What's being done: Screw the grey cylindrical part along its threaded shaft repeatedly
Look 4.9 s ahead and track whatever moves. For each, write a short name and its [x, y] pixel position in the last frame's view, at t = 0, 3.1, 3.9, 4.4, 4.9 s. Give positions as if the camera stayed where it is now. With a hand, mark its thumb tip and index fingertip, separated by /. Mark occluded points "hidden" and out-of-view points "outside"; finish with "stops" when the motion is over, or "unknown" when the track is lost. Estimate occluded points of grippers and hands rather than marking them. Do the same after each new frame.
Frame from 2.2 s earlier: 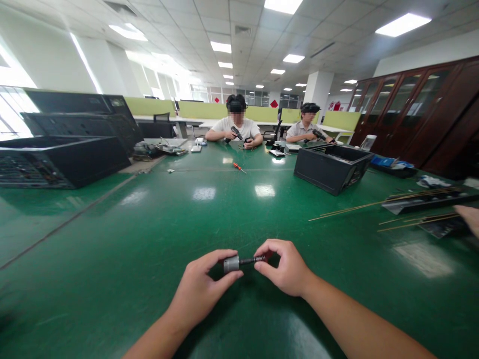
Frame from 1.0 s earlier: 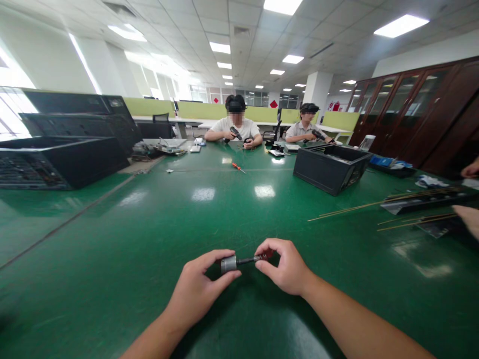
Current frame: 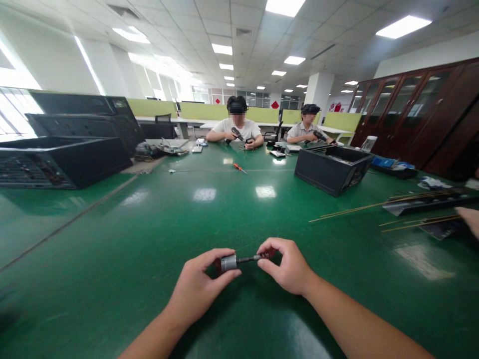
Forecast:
grey cylindrical part with threaded shaft: [234, 262] hidden [233, 266] [241, 262] [243, 266]
right hand: [260, 262]/[259, 260] [250, 285]/[243, 278] [257, 270]/[248, 249] [252, 272]/[247, 255] [249, 274]/[248, 264]

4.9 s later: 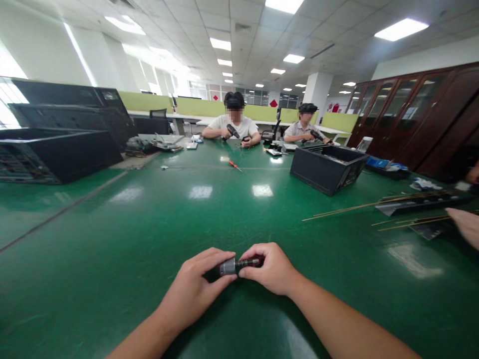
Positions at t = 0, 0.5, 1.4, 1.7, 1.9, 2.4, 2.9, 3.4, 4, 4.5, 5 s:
grey cylindrical part with threaded shaft: [233, 266] [232, 266] [230, 265] [230, 265] [230, 265] [229, 264] [228, 264] [227, 264] [225, 262] [222, 260] [221, 260]
left hand: [233, 273]/[238, 260] [232, 274]/[239, 260] [230, 273]/[235, 259] [230, 273]/[234, 258] [230, 273]/[234, 258] [229, 272]/[233, 257] [228, 272]/[232, 257] [227, 272]/[231, 257] [225, 270]/[229, 254] [223, 268]/[226, 253] [222, 268]/[225, 252]
right hand: [239, 275]/[238, 264] [238, 275]/[238, 266] [240, 272]/[240, 265] [241, 271]/[240, 265] [241, 271]/[240, 265] [241, 270]/[241, 265] [241, 270]/[241, 264] [241, 270]/[241, 264] [242, 266]/[243, 262] stops

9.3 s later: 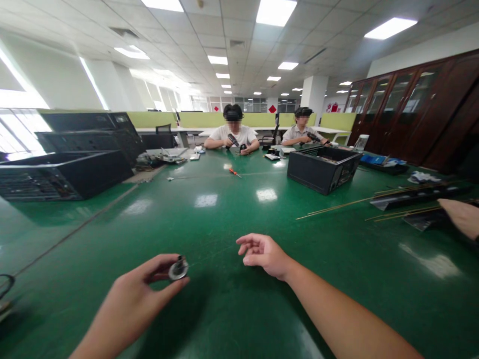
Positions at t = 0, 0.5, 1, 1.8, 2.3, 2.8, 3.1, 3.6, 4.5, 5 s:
grey cylindrical part with threaded shaft: [179, 268] [230, 258] [233, 258] [234, 259] [233, 260] [232, 260] stops
left hand: [188, 275]/[183, 262] [227, 265]/[228, 255] [233, 265]/[234, 253] [233, 266]/[233, 252] [232, 267]/[232, 253] [231, 268]/[230, 254] stops
right hand: [243, 263]/[237, 245] [243, 266]/[235, 248] [240, 264]/[236, 258] [239, 264]/[237, 261] stops

